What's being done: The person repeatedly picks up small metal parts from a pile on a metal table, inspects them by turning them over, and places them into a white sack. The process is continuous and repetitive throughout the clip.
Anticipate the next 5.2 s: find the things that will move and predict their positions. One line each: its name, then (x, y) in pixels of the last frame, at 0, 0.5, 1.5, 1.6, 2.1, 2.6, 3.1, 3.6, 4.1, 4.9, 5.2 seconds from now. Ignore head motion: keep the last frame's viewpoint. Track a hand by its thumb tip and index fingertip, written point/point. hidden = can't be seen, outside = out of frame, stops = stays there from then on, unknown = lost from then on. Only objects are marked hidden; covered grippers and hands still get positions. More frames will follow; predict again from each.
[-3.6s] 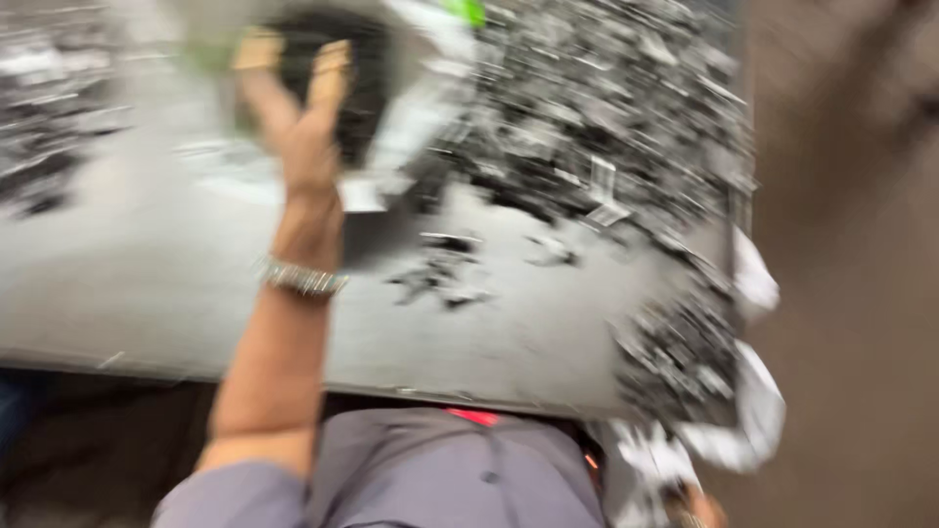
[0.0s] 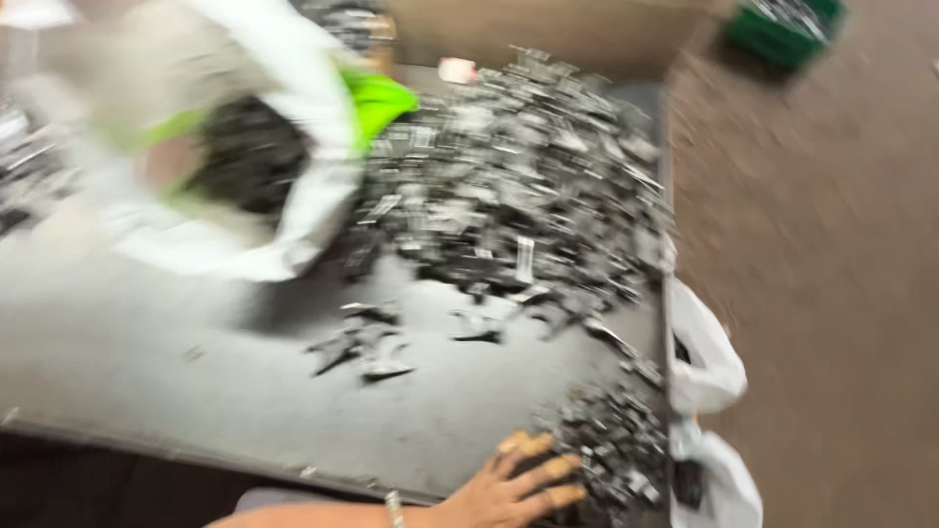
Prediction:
metal shift fork: (383, 364) (383, 364) (383, 364) (383, 364) (421, 392) (465, 394) (474, 383) (443, 375) (485, 391) (349, 395) (360, 394)
metal shift fork: (335, 352) (335, 352) (335, 352) (335, 352) (350, 378) (387, 374) (387, 382) (342, 376) (398, 391) (351, 400) (360, 402)
metal shift fork: hidden hidden hidden hidden hidden hidden hidden (372, 341) (372, 341) (393, 356) (444, 378)
left hand: (546, 507)/(582, 483) (483, 392)/(466, 349) (299, 213)/(337, 222) (333, 286)/(342, 271) (366, 399)/(352, 349) (396, 384)/(386, 344) (385, 369)/(411, 373) (359, 352)/(376, 349) (421, 394)/(430, 384) (357, 352)/(387, 356) (365, 357)/(394, 359)

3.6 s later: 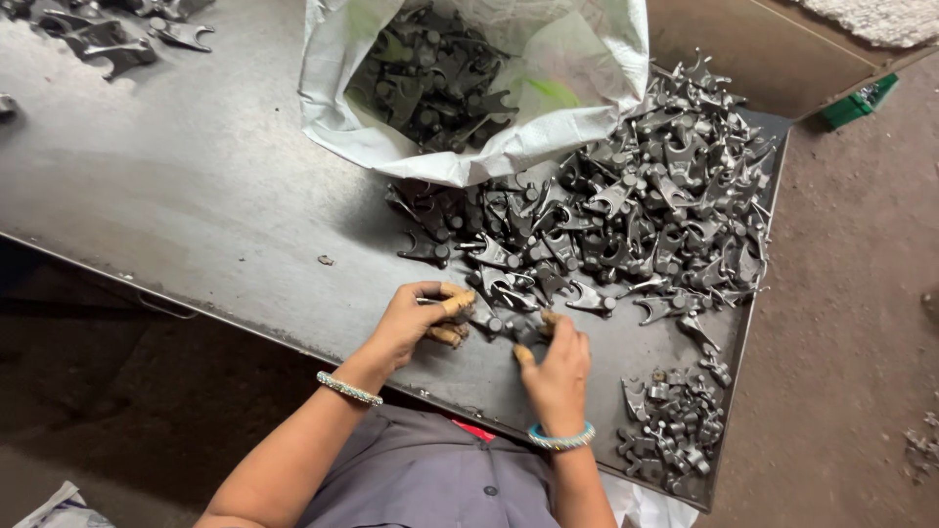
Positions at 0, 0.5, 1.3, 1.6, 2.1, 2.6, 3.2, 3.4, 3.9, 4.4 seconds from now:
metal shift fork: (531, 331) (567, 354) (459, 331) (467, 333) (487, 348) (445, 315) (481, 357) (473, 308) hidden hidden
metal shift fork: (452, 312) (486, 336) (454, 335) (459, 339) (482, 358) (439, 321) (475, 365) (464, 316) hidden hidden
metal shift fork: (502, 289) (502, 289) (519, 308) (561, 338) (553, 335) (497, 329) (509, 340) (494, 295) hidden hidden
metal shift fork: hidden hidden hidden hidden hidden (543, 286) (543, 286) (543, 286) (539, 291) (532, 350)
left hand: (470, 294)/(478, 294) (510, 343)/(509, 335) (463, 293)/(483, 302) (468, 299)/(487, 307) (491, 316)/(517, 324) (446, 285)/(463, 281) (501, 340)/(505, 335) (488, 290)/(487, 292) (507, 127)/(477, 82) (511, 338)/(510, 335)
right hand: (520, 350)/(548, 317) (566, 366)/(581, 343) (528, 330)/(535, 299) (570, 354)/(583, 332) (583, 342)/(565, 339) (509, 349)/(525, 328) (534, 355)/(535, 344) (541, 315)/(558, 292) (544, 309)/(561, 291) (554, 362)/(565, 331)

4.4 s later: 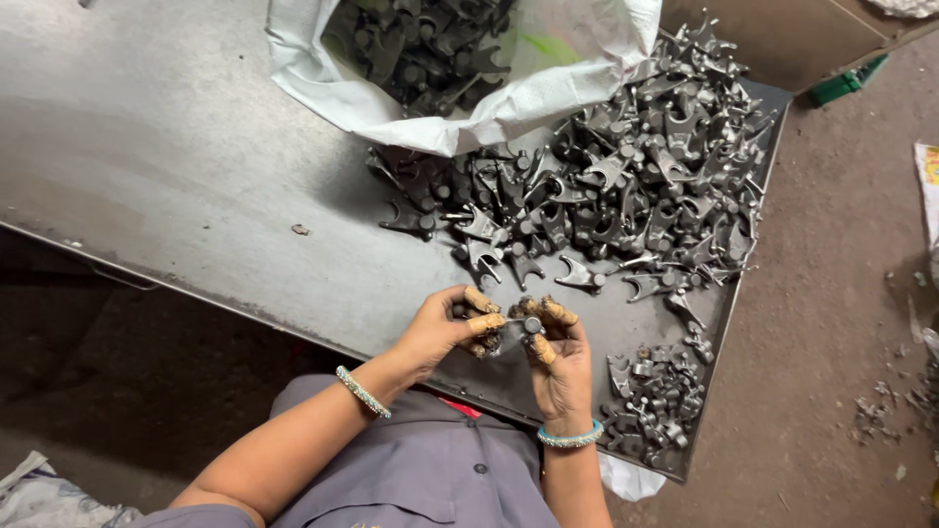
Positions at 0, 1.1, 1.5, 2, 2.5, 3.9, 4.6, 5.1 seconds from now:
metal shift fork: (518, 326) (459, 270) (460, 273) (486, 309) (470, 327) (453, 321) (452, 330) (447, 351)
metal shift fork: (524, 265) (524, 265) (517, 263) (539, 338) (525, 345) (461, 310) (462, 323) (463, 337)
metal shift fork: hidden hidden hidden (496, 274) (496, 274) (552, 346) (535, 351) (478, 327)
left hand: (496, 313)/(496, 310) (479, 306)/(466, 239) (487, 300)/(474, 238) (511, 335)/(510, 289) (500, 326)/(502, 331) (485, 325)/(487, 290) (485, 329)/(487, 323) (468, 291)/(491, 309)
right hand: (539, 337)/(551, 306) (525, 327)/(529, 302) (512, 276)/(517, 250) (558, 356)/(574, 318) (544, 358)/(556, 328) (569, 359)/(575, 327) (555, 363)/(565, 325) (527, 322)/(535, 305)

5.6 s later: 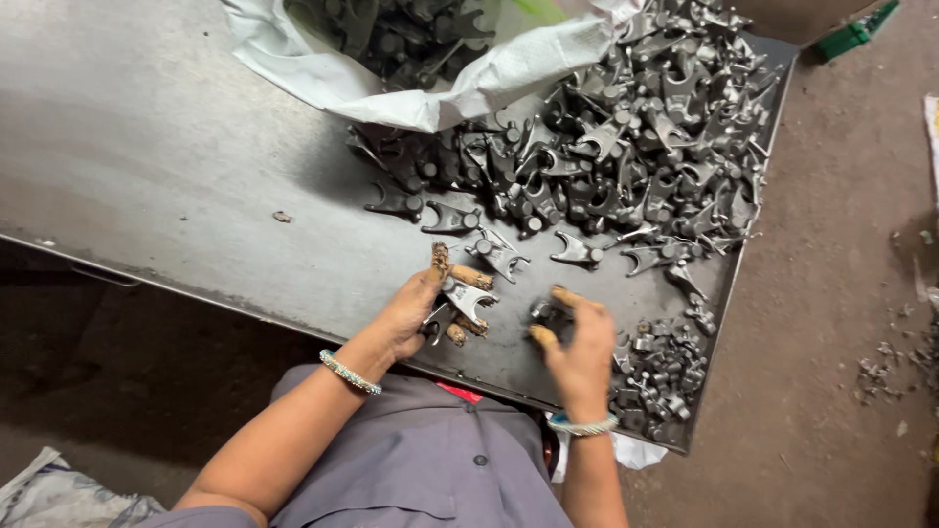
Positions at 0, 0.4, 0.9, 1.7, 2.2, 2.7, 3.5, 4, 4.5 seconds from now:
metal shift fork: (437, 321) (435, 328) (459, 352) (462, 338) (452, 342) (445, 346) (457, 358) (383, 324) (442, 355)
metal shift fork: (455, 309) (454, 314) (481, 336) (476, 329) (470, 333) (463, 334) (469, 343) (402, 307) (463, 343)
metal shift fork: (467, 299) (465, 305) (492, 323) (483, 321) (480, 324) (474, 325) (480, 333) (428, 300) (490, 335)
metal shift fork: (549, 315) (556, 324) (499, 335) (489, 329) (480, 332) (473, 333) (480, 341) hidden hidden
metal shift fork: (577, 251) (577, 251) (577, 251) (553, 321) (546, 319) (589, 310) (497, 344) (732, 433) (567, 357)
left hand: (445, 259)/(480, 278) (445, 266)/(476, 285) (480, 291)/(506, 305) (485, 275)/(505, 293) (473, 277)/(493, 297) (464, 278)/(488, 299) (484, 284)/(512, 305) (393, 255)/(430, 282) (465, 301)/(491, 316)
right hand: (543, 328)/(563, 301) (572, 328)/(569, 299) (545, 306)/(552, 292) (556, 336)/(577, 320) (561, 338)/(586, 314) (602, 334)/(589, 326) (482, 349)/(497, 319) (725, 425)/(757, 426) (576, 342)/(579, 341)

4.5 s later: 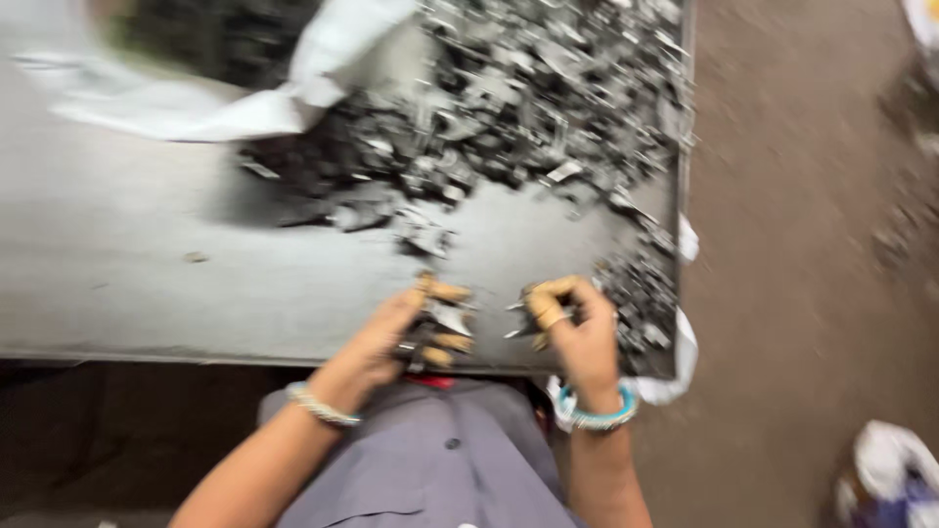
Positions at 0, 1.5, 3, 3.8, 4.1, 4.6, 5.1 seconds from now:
metal shift fork: (423, 235) (464, 288) (390, 248) (393, 313) (389, 316) (416, 329) (356, 310)
metal shift fork: hidden (436, 223) (491, 283) (407, 298) (403, 303) (427, 318) (367, 300)
metal shift fork: (359, 216) (359, 216) (435, 237) (471, 260) (515, 275) (426, 304) (354, 283)
metal shift fork: (301, 213) (301, 213) (404, 241) (431, 258) (431, 258) (431, 258) (469, 298)
metal shift fork: hidden hidden (393, 216) (414, 235) stops
left hand: (420, 287)/(456, 294) (441, 277)/(446, 277) (414, 266)/(401, 219) (388, 252)/(419, 265) (386, 260)/(421, 266) (402, 261)/(453, 273) (335, 251)/(386, 257)
right hand: (541, 298)/(544, 296) (490, 291)/(492, 254) (508, 301)/(527, 265) (494, 276)/(501, 242) (551, 276)/(538, 272) (480, 271)/(476, 257) (468, 318)/(478, 280)

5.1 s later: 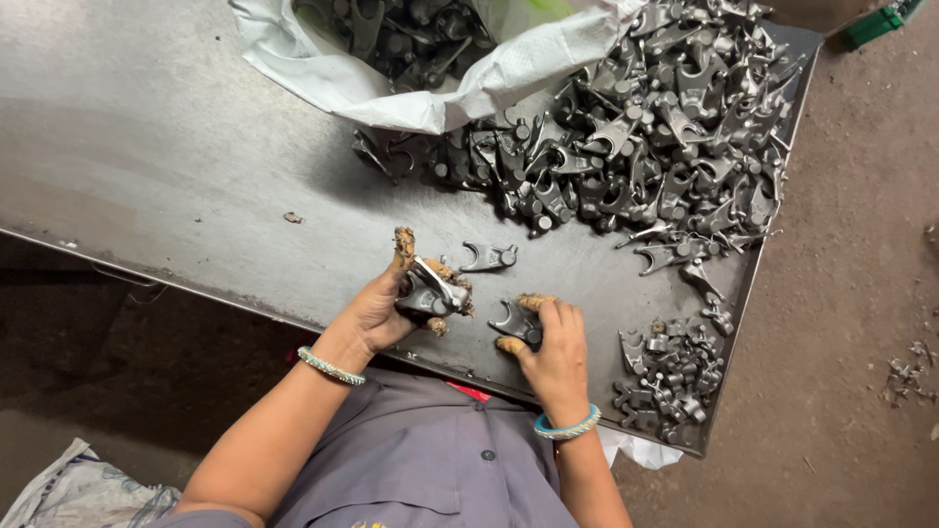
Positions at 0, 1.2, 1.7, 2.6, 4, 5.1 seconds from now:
metal shift fork: (417, 307) (436, 310) (460, 320) (373, 3) hidden hidden
metal shift fork: (425, 299) (444, 304) (467, 316) outside hidden hidden
metal shift fork: (433, 283) (458, 285) (482, 295) outside hidden hidden
metal shift fork: (518, 323) (486, 365) (486, 365) hidden hidden hidden
metal shift fork: (489, 257) (522, 272) (539, 306) (520, 134) hidden hidden
metal shift fork: hidden hidden hidden hidden (481, 276) (460, 281)
metal shift fork: hidden hidden hidden hidden (504, 276) (494, 295)
left hand: (411, 245)/(451, 263) (431, 260)/(466, 259) (476, 288)/(489, 284) (435, 14)/outside (480, 315)/(476, 223) (453, 300)/(448, 223)
right hand: (508, 341)/(529, 308) (519, 289)/(542, 265) (575, 309)/(556, 308) (540, 174)/(567, 161) (539, 283)/(532, 248) (527, 342)/(551, 335)

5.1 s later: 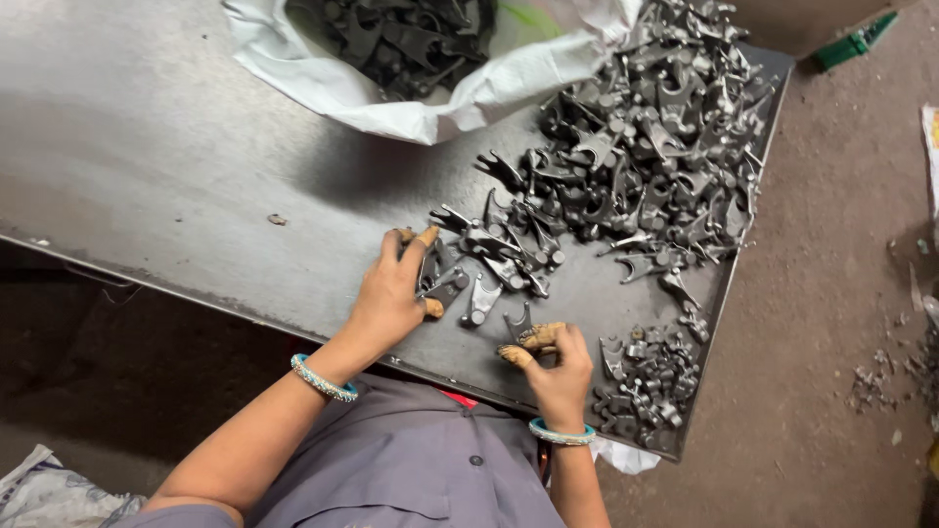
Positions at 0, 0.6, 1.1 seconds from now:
metal shift fork: (521, 327) (530, 331) (420, 304)
metal shift fork: (445, 286) (422, 262) (408, 313)
left hand: (437, 305)/(434, 229) (450, 276)/(435, 237) (433, 282)/(442, 276)
right hand: (510, 347)/(534, 340) (557, 338)/(550, 335) (465, 317)/(497, 300)

